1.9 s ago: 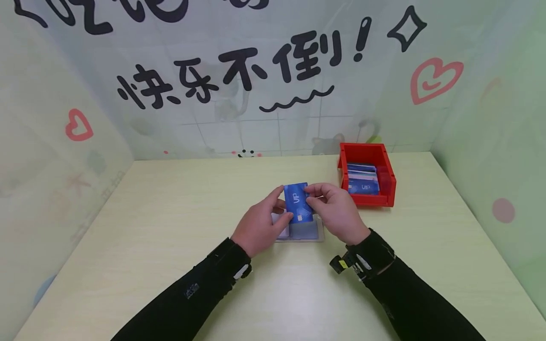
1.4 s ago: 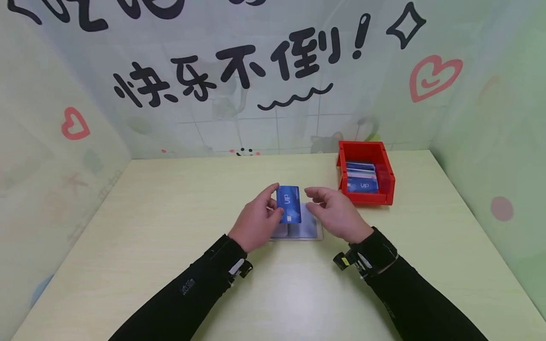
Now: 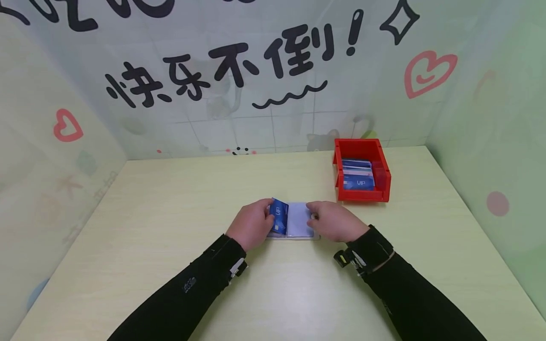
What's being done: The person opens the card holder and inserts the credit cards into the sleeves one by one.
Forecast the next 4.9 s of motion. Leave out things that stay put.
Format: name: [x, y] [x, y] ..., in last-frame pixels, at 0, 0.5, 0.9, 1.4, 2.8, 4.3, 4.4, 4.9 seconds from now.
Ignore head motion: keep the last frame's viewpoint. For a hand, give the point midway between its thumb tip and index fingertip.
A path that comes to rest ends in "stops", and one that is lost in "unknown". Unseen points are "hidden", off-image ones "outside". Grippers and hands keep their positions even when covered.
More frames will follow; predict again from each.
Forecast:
blue VIP card: [278, 217] [280, 218] [282, 218] [286, 218] [297, 219] [298, 218] [298, 218] [298, 212]
left hand: [270, 207] [271, 208] [274, 207] [278, 209] [290, 216] [297, 224] [297, 224] [300, 229]

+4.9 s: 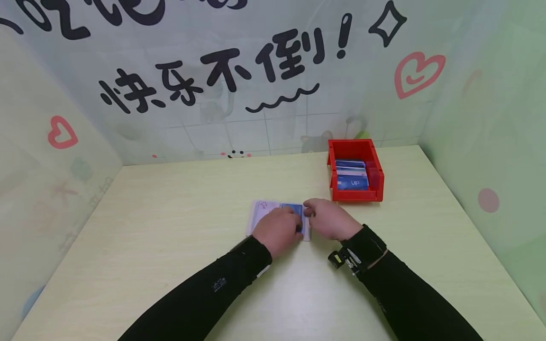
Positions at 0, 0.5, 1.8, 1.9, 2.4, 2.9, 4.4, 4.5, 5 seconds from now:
blue VIP card: [293, 214] [291, 211] [281, 196] [278, 197] [271, 205] [268, 209] stops
left hand: [296, 230] [294, 226] [271, 203] [268, 204] [262, 209] [260, 209] [261, 215] stops
right hand: [301, 210] [301, 211] [299, 215] [299, 215] [300, 215] [299, 216] [341, 182] stops

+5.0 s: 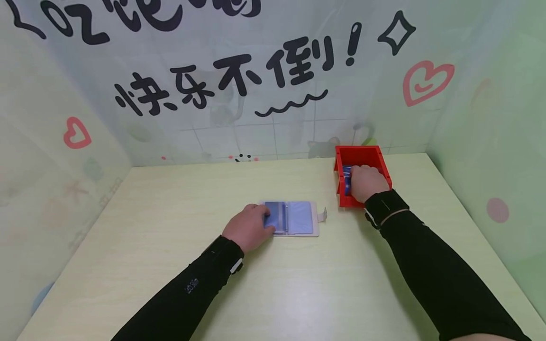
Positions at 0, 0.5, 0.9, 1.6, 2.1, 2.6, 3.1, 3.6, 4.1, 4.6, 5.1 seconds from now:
blue VIP card: [351, 188] [349, 187] [355, 174] [316, 179] [292, 205] [287, 218] [284, 222] [282, 224] [280, 226] [277, 215] [276, 219]
right hand: [347, 185] [347, 185] [355, 165] [315, 180] [292, 205] [288, 217] [286, 219] stops

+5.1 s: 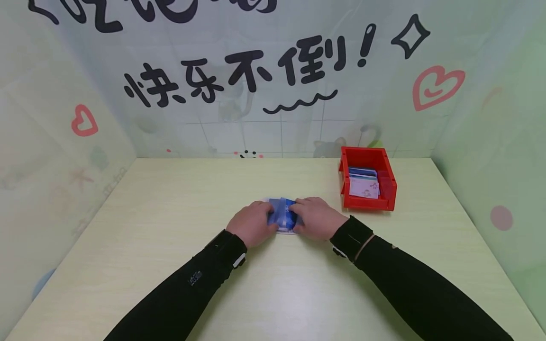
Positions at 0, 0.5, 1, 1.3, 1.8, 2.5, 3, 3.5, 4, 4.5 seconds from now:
blue VIP card: [288, 215] [283, 215] [279, 214] [277, 214] [276, 214] [275, 215] [274, 213] hidden hidden hidden
left hand: [272, 217] [275, 216] [274, 216] [273, 216] [273, 217] [272, 208] [271, 207] [278, 201] [290, 210] [295, 222]
right hand: [287, 218] [288, 208] [283, 210] [281, 211] [282, 216] [281, 219] [303, 218] [303, 219] [303, 216] [305, 222]

